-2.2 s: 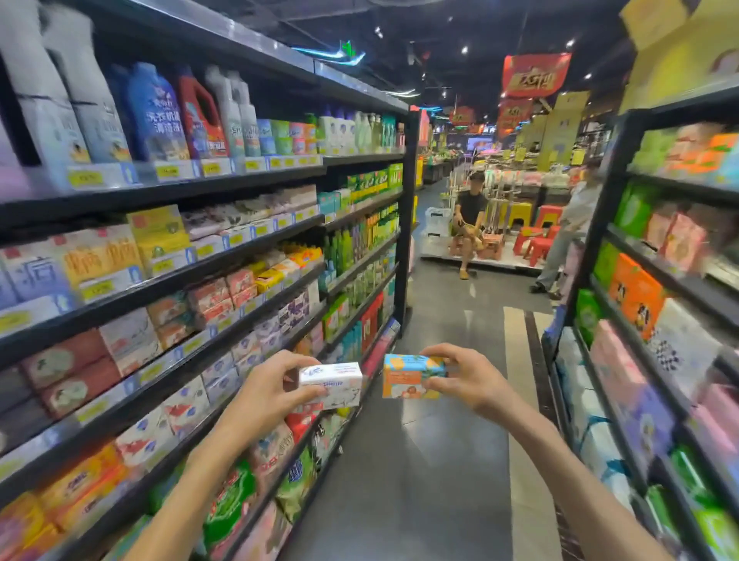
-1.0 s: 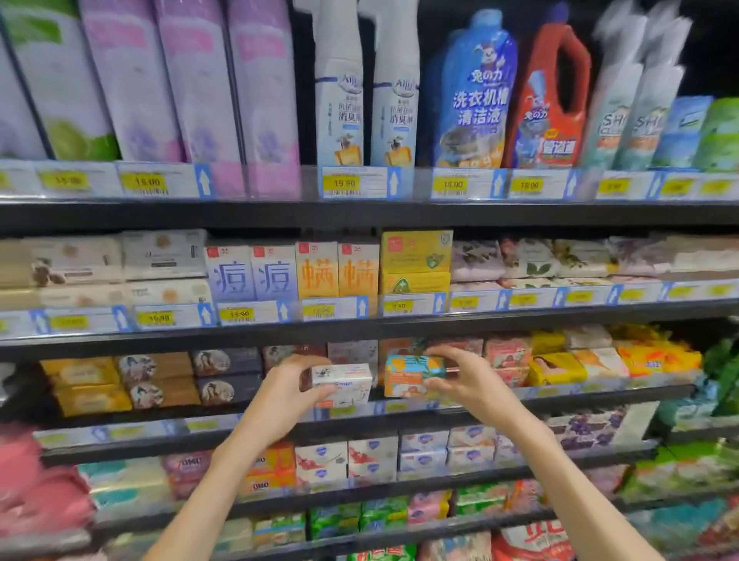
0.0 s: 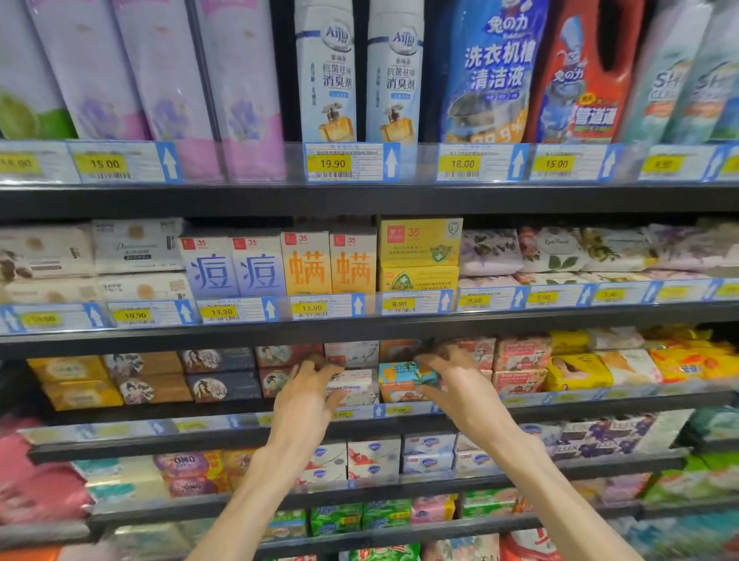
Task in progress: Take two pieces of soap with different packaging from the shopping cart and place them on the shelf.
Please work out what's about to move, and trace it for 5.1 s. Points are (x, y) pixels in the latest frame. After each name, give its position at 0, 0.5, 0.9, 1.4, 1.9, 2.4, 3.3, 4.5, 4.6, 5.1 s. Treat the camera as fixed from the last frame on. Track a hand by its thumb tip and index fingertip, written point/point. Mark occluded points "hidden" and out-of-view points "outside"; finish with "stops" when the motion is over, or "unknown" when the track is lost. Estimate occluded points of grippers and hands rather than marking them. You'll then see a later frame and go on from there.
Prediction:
left hand: (345, 390)/(341, 368) (343, 390)/(340, 370) (343, 389)/(340, 370) (343, 391)/(334, 370) outside/(177, 552) unknown
right hand: (418, 385)/(417, 354) (423, 400)/(426, 373) (433, 403)/(416, 368) (426, 387)/(413, 366) (278, 513)/(262, 485) unknown

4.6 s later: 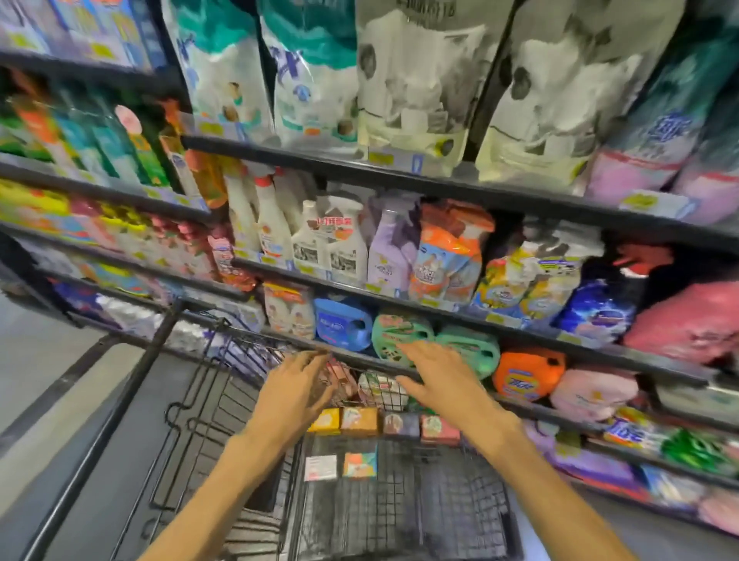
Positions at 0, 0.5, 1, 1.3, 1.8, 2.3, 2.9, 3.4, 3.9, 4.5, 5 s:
white soap box: (321, 467) (321, 467) (321, 467) (323, 468) (322, 472) (324, 461) (423, 399) outside hidden hidden outside
orange and teal soap box: (360, 465) (360, 465) (360, 465) (360, 465) (358, 463) (361, 461) (490, 434) outside hidden hidden hidden
left hand: (336, 385)/(327, 358) (315, 442)/(316, 414) (306, 468)/(315, 446) (311, 475)/(315, 457) (314, 479)/(315, 462) (316, 466)/(314, 448) (417, 404)/(420, 384) outside unknown
right hand: (398, 374)/(398, 338) (371, 428)/(372, 406) (367, 468)/(371, 453) (366, 460)/(367, 447) (361, 464)/(373, 447) (366, 468)/(371, 451) (497, 462)/(512, 439) outside unknown

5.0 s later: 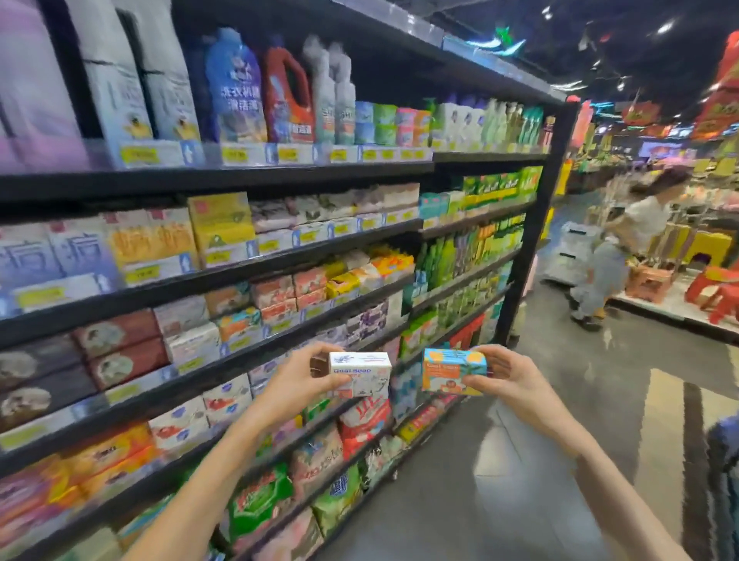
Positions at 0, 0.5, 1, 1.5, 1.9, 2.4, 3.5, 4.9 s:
white soap box: (360, 375) (250, 335) (192, 320) (195, 322) (195, 314) (208, 307) (200, 306) (197, 307)
orange and teal soap box: (454, 371) (327, 309) (257, 295) (254, 297) (253, 297) (248, 295) (244, 298) (241, 298)
left hand: (349, 379)/(346, 356) (243, 342)/(225, 328) (183, 327)/(162, 317) (183, 325)/(162, 318) (181, 322)/(170, 317) (218, 320)/(209, 299) (223, 312)/(215, 296) (223, 310)/(213, 298)
right hand: (466, 385)/(469, 358) (335, 316)/(331, 298) (267, 301)/(264, 284) (262, 303)/(258, 289) (262, 303)/(260, 287) (255, 302)/(255, 280) (254, 304)/(249, 287) (252, 310)/(249, 293)

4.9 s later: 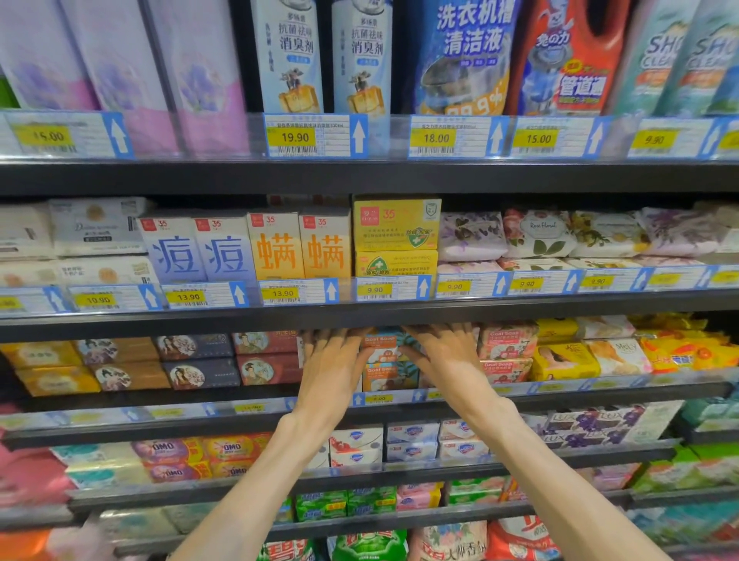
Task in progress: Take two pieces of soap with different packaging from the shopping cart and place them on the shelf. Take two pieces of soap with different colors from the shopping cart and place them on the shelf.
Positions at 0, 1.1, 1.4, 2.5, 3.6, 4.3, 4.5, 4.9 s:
orange and teal soap box: (390, 347) (373, 356) stops
left hand: (368, 352)/(364, 329) outside unknown
right hand: (406, 359)/(410, 334) outside unknown

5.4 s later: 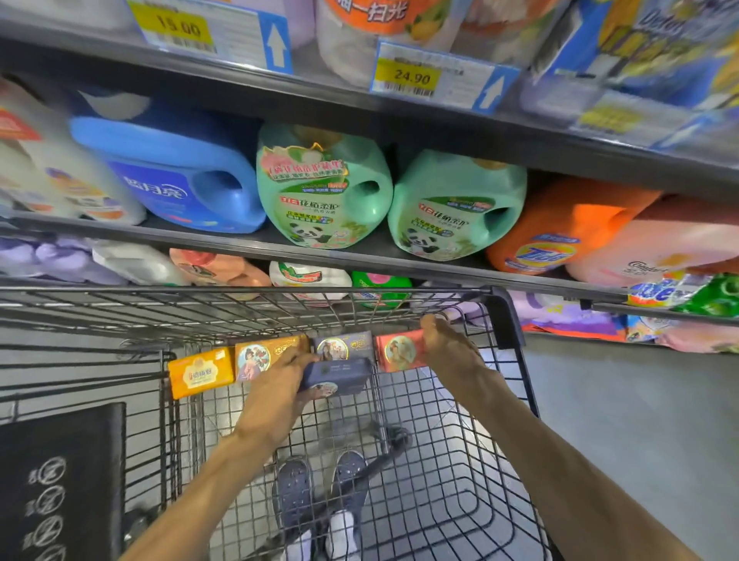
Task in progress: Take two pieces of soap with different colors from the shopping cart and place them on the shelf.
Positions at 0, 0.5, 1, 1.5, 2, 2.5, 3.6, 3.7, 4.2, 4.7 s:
dark blue soap box: (336, 377) (314, 394) (408, 413) hidden hidden hidden hidden hidden outside outside
red soap box: (403, 350) (401, 373) (587, 444) hidden hidden hidden hidden hidden outside outside
left hand: (325, 392)/(320, 359) (304, 416)/(297, 374) (390, 457)/(366, 370) unknown
right hand: (417, 358)/(433, 344) (411, 370)/(417, 366) (643, 489)/(639, 448) unknown

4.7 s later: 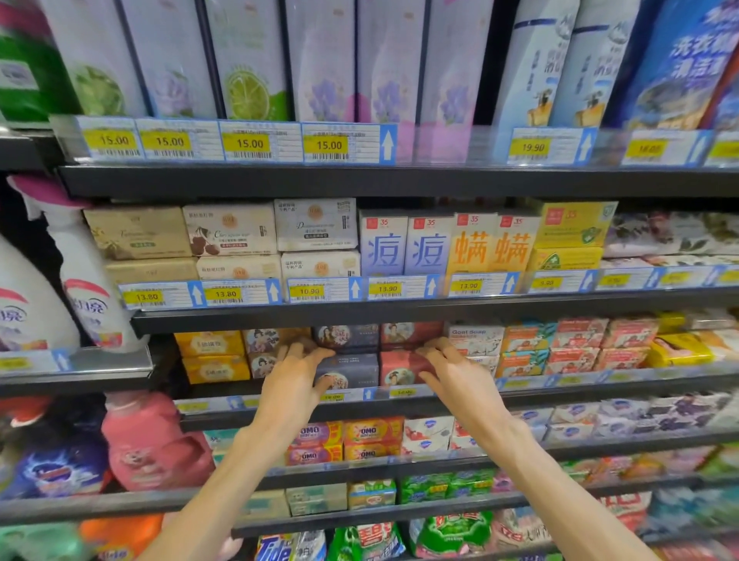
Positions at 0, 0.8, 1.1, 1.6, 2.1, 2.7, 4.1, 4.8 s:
left hand: (331, 376)/(329, 350) (333, 373)/(332, 348) (315, 401)/(306, 374) outside unknown
right hand: (425, 373)/(423, 353) (428, 372)/(424, 351) (385, 388)/(381, 365) outside unknown

